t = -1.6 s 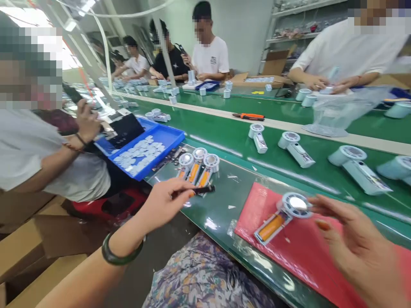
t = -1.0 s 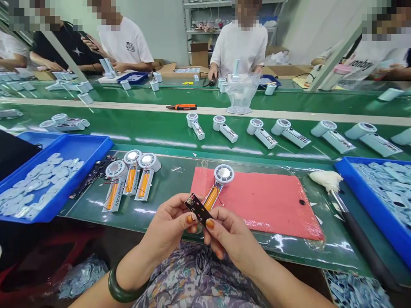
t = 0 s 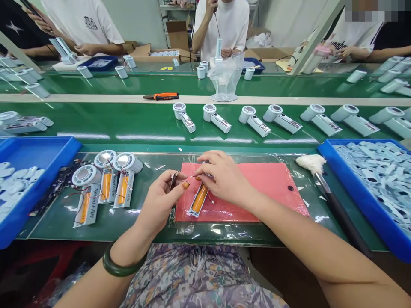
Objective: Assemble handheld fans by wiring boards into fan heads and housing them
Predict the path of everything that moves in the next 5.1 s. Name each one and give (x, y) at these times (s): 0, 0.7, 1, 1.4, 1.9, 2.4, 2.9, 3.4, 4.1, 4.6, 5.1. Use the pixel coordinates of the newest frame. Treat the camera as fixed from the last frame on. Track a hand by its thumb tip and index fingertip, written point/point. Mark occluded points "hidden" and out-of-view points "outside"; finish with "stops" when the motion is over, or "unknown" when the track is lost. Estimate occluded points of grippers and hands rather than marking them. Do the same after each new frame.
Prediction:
black circuit board: (173, 182) (183, 179) (180, 180) (182, 181) (187, 190) (190, 187) (190, 186) stops
left hand: (191, 183)/(184, 180) (197, 179)/(189, 184) (197, 181)/(191, 177) (199, 178)/(192, 180) (195, 184)/(194, 178) (194, 188)/(195, 176) (192, 189)/(196, 175) (194, 186)/(192, 177) (190, 186)/(195, 177) (193, 184)/(192, 178) (195, 184)/(192, 178)

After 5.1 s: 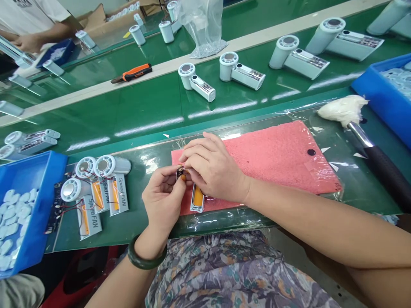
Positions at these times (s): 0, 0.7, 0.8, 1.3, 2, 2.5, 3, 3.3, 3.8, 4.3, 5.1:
black circuit board: (179, 177) (176, 176) (177, 176) (180, 173) (185, 172) (171, 170) (183, 175) (185, 175) (184, 172) (184, 181) (184, 170)
left hand: (186, 176)/(180, 170) (181, 177)/(176, 169) (182, 178)/(177, 169) (180, 181)/(179, 169) (184, 179)/(186, 170) (172, 168)/(169, 160) (182, 170)/(177, 163) (185, 172)/(177, 164) (184, 174)/(180, 165) (185, 173)/(181, 165) (183, 177)/(182, 167)
right hand: (189, 165)/(183, 170) (189, 167)/(185, 169) (189, 166)/(186, 171) (193, 163)/(189, 171) (194, 160)/(190, 170) (194, 160)/(191, 170) (194, 160)/(192, 168) (195, 159)/(192, 169) (195, 159)/(191, 168) (190, 161)/(186, 170) (196, 162)/(191, 170)

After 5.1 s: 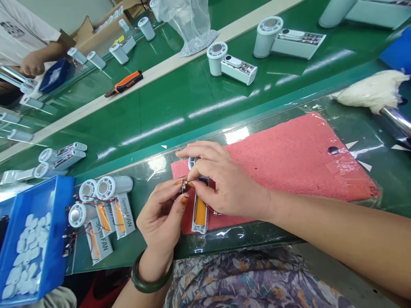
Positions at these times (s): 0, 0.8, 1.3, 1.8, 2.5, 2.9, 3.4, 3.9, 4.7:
black circuit board: (184, 189) (187, 190) (181, 194) (176, 211) (177, 218) (185, 217) (184, 219) (185, 215) (186, 215)
left hand: (184, 196)/(181, 188) (187, 197)/(188, 189) (185, 197)/(173, 183) (180, 205)/(173, 186) (177, 206)/(177, 194) (185, 205)/(186, 206) (182, 204)/(184, 204) (184, 201)/(185, 200) (188, 216)/(178, 194)
right hand: (196, 179)/(192, 189) (196, 178)/(192, 190) (206, 155)/(191, 159) (212, 204)/(205, 209) (187, 192)/(193, 193) (189, 200)/(193, 201) (190, 197)/(192, 199) (191, 195)/(189, 196) (191, 190)/(192, 193)

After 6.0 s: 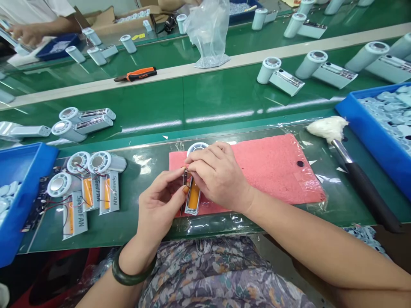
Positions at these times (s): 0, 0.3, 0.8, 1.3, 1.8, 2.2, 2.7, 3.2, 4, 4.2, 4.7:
black circuit board: (185, 187) (182, 190) (184, 191) (172, 181) (173, 189) (175, 184) (175, 183) (180, 192) (182, 191) (182, 191) (185, 191)
left hand: (188, 188)/(183, 171) (187, 186)/(180, 169) (188, 187)/(182, 171) (180, 180)/(178, 165) (175, 184)/(178, 172) (182, 188)/(189, 185) (182, 189)/(187, 187) (180, 188)/(189, 187) (183, 187)/(183, 186) (184, 186)/(177, 172) (188, 187)/(181, 171)
right hand: (191, 167)/(189, 172) (191, 167)/(189, 170) (191, 165)/(188, 169) (188, 177)/(183, 177) (189, 178)/(189, 181) (188, 173)/(188, 179) (188, 178)/(181, 180) (186, 179)/(185, 182) (188, 178)/(186, 182) (192, 174)/(189, 181) (193, 171)/(188, 174)

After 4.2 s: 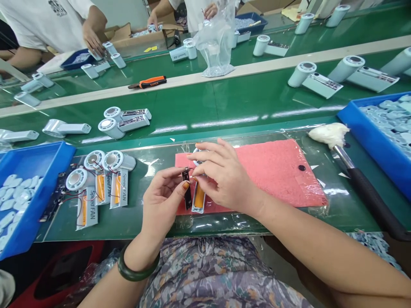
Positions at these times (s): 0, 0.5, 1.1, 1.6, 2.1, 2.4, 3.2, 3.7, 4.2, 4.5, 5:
black circuit board: (187, 188) (190, 188) (189, 183) (192, 181) (189, 183) (183, 174) (190, 165) (191, 156) (201, 154) (221, 157) (222, 159)
open handheld fan with orange battery: (199, 186) (199, 186) (199, 186) (199, 186) (199, 186) (199, 186) (199, 186) (199, 186) (199, 186) (199, 186) (205, 166)
left hand: (190, 183)/(183, 171) (194, 184)/(187, 169) (193, 187)/(191, 172) (193, 186)/(195, 170) (194, 185)/(187, 165) (188, 181)/(188, 165) (187, 169)/(197, 169) (192, 160)/(199, 168) (180, 153)/(192, 146) (193, 156)/(219, 136) (198, 173)/(193, 156)
right hand: (197, 172)/(194, 179) (198, 169)/(193, 172) (198, 171)/(195, 176) (200, 169)/(196, 174) (210, 156)/(202, 155) (213, 164)/(204, 157) (209, 167)/(195, 151) (197, 139)/(162, 127) (197, 140)/(193, 147) (228, 148)/(220, 146) (224, 163)/(227, 160)

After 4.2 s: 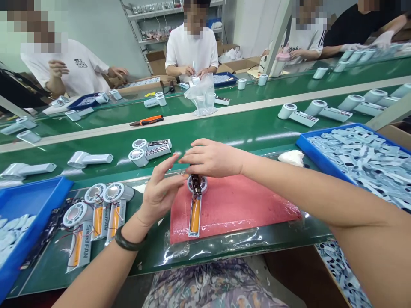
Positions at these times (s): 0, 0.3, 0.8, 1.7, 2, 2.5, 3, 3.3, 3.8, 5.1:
black circuit board: (195, 181) (212, 183) (213, 184) (212, 189) (213, 190) (214, 192) (213, 192) (216, 193) (217, 193) (210, 195)
open handheld fan with orange battery: (195, 204) (195, 204) (200, 191) (204, 194) (201, 195) (202, 196) (200, 196) (204, 196) (207, 195) (202, 198)
left hand: (179, 182)/(188, 176) (189, 184)/(209, 166) (194, 198)/(189, 183) (194, 199)/(197, 199) (186, 200)/(192, 197) (196, 202)/(198, 199) (182, 210)/(197, 203) (190, 210)/(200, 198) (192, 200)/(198, 198) (197, 199)/(199, 193)
right hand: (192, 170)/(189, 175) (217, 175)/(211, 173) (215, 188)/(217, 185) (216, 193)/(213, 191) (217, 194)/(217, 193) (217, 196)/(216, 193) (218, 195)/(217, 193) (222, 197)/(220, 194) (221, 196)/(220, 193) (216, 198)/(213, 195)

